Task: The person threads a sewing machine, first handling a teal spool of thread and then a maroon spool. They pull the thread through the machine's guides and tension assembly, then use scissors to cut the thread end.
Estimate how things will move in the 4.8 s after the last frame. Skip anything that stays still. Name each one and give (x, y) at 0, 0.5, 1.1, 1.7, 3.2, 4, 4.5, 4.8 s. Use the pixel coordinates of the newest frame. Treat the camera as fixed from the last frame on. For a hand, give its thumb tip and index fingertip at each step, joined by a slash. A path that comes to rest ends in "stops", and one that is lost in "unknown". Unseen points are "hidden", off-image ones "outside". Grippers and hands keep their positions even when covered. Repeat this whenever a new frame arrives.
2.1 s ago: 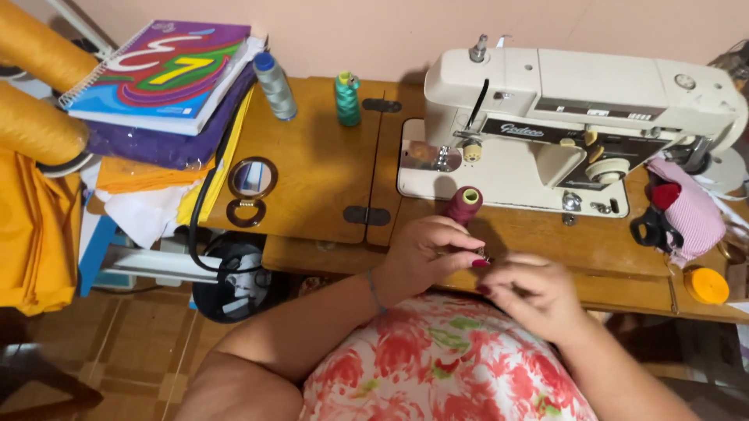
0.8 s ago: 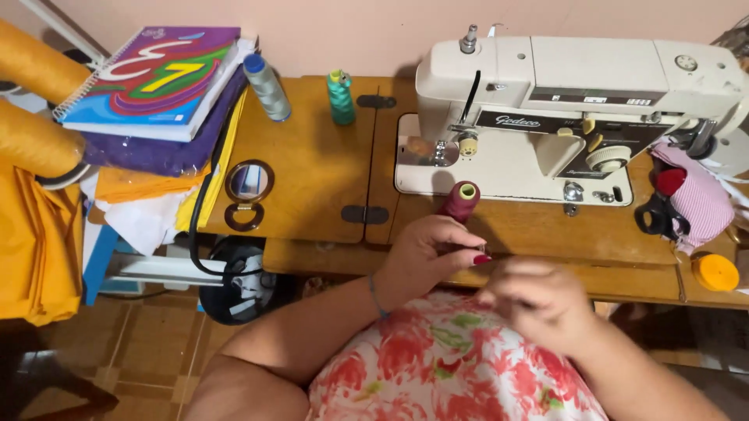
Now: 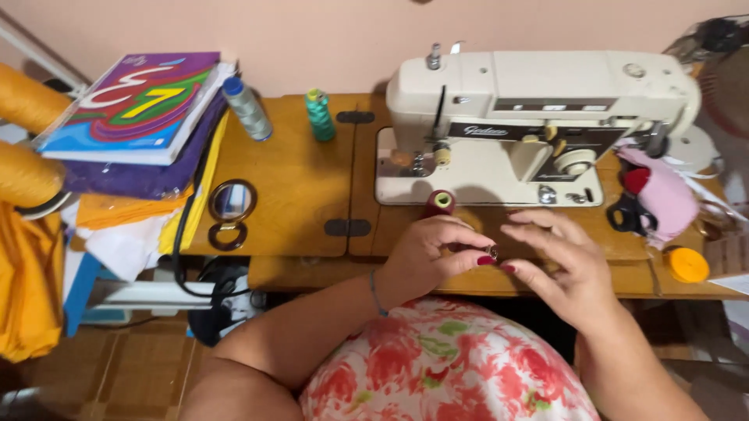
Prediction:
small metal bobbin: (493, 251) (613, 167) (624, 142) (635, 139) (627, 133) stops
left hand: (488, 259)/(490, 242) (560, 238)/(571, 205) (519, 234)/(529, 203) (521, 173)/(526, 175) (513, 225)/(501, 237) (490, 175)/(487, 179) (481, 185)/(484, 190) (482, 170)/(474, 176)
right hand: (505, 264)/(502, 238) (614, 176)/(624, 172) (614, 152)/(628, 157) (626, 155)/(616, 167) (596, 192)/(595, 190) (584, 194)/(601, 197) (583, 188)/(600, 195) (587, 183)/(600, 191)

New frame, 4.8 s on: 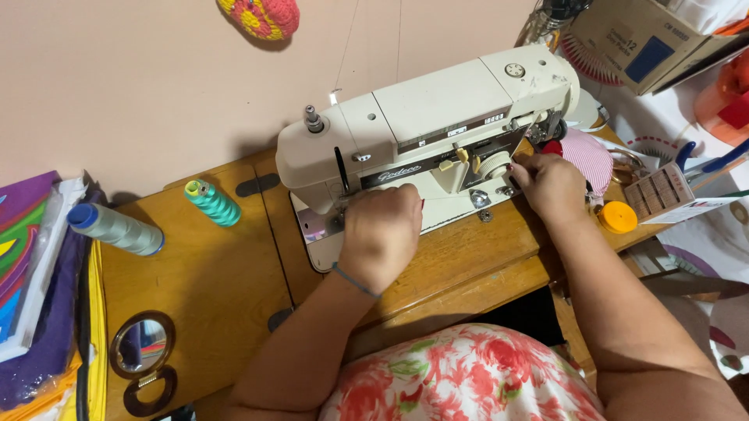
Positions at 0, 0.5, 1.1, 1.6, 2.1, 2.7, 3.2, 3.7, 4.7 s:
metal bobbin case: (486, 216) (485, 212) (507, 217) (531, 223) stops
left hand: (411, 208)/(406, 217) (430, 215)/(429, 232) (415, 212)/(423, 227) (415, 198)/(434, 210) (412, 197)/(429, 212) (404, 201)/(424, 213) (409, 195)/(428, 208) (409, 197)/(428, 208) (389, 191)/(433, 172)
right hand: (510, 169)/(523, 173) (472, 222)/(487, 206) (505, 233)/(512, 229) (471, 234)/(476, 231) stops

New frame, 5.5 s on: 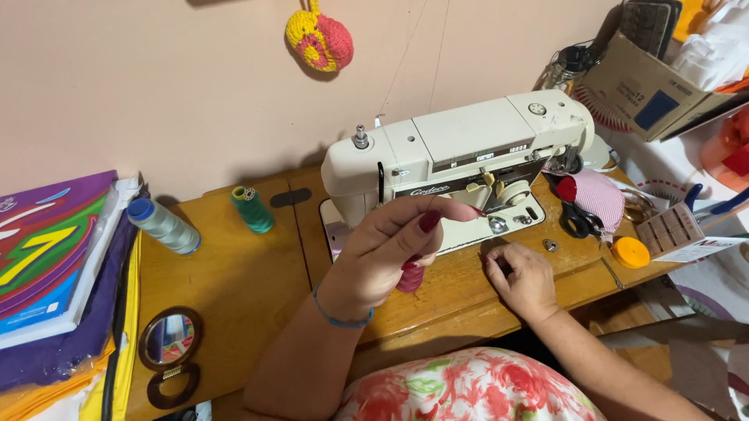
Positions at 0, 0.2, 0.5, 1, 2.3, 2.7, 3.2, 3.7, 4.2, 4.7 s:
black-handled scissors: (577, 219) (577, 219) (568, 188) (569, 171) stops
left hand: (429, 218)/(465, 207) (429, 215)/(465, 205) (429, 216)/(464, 205) (418, 193)/(452, 185) (420, 191)/(453, 182) (421, 193)/(455, 184) (421, 193)/(456, 184) (422, 193)/(455, 185) (424, 196)/(458, 189) (425, 197)/(460, 189)
right hand: (487, 259)/(491, 256) (494, 257)/(495, 255) (572, 183)/(558, 207) (573, 167)/(557, 197) stops

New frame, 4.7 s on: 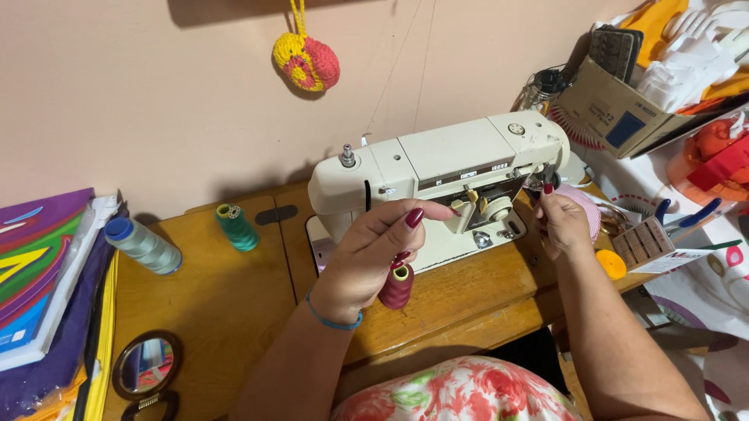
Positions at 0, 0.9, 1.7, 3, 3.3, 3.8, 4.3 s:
left hand: (412, 214)/(446, 207) (413, 215)/(448, 209) (413, 215)/(446, 208) (414, 216)/(448, 209) (414, 218)/(448, 210) (414, 225)/(447, 223) (408, 225)/(434, 224)
right hand: (547, 184)/(537, 214) (547, 184)/(537, 214) (547, 184)/(536, 214) (548, 184)/(537, 214) (549, 184)/(537, 214) (538, 190)/(532, 212) (533, 190)/(532, 213)

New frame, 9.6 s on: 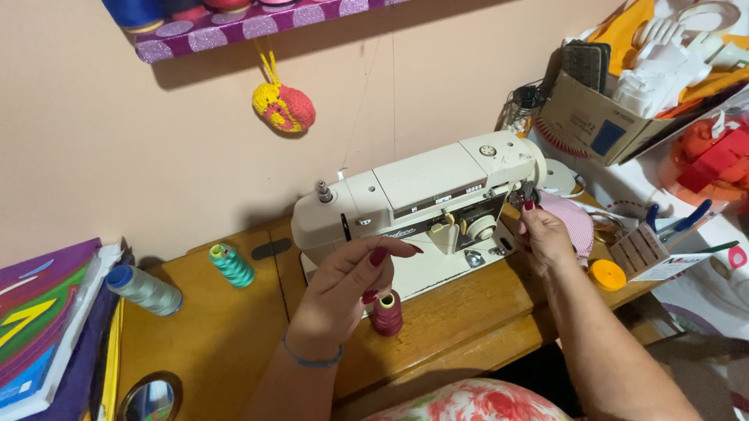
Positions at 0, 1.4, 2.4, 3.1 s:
left hand: (380, 255)/(411, 252) (377, 255)/(408, 252) (373, 255)/(408, 248) (518, 239)/(527, 240)

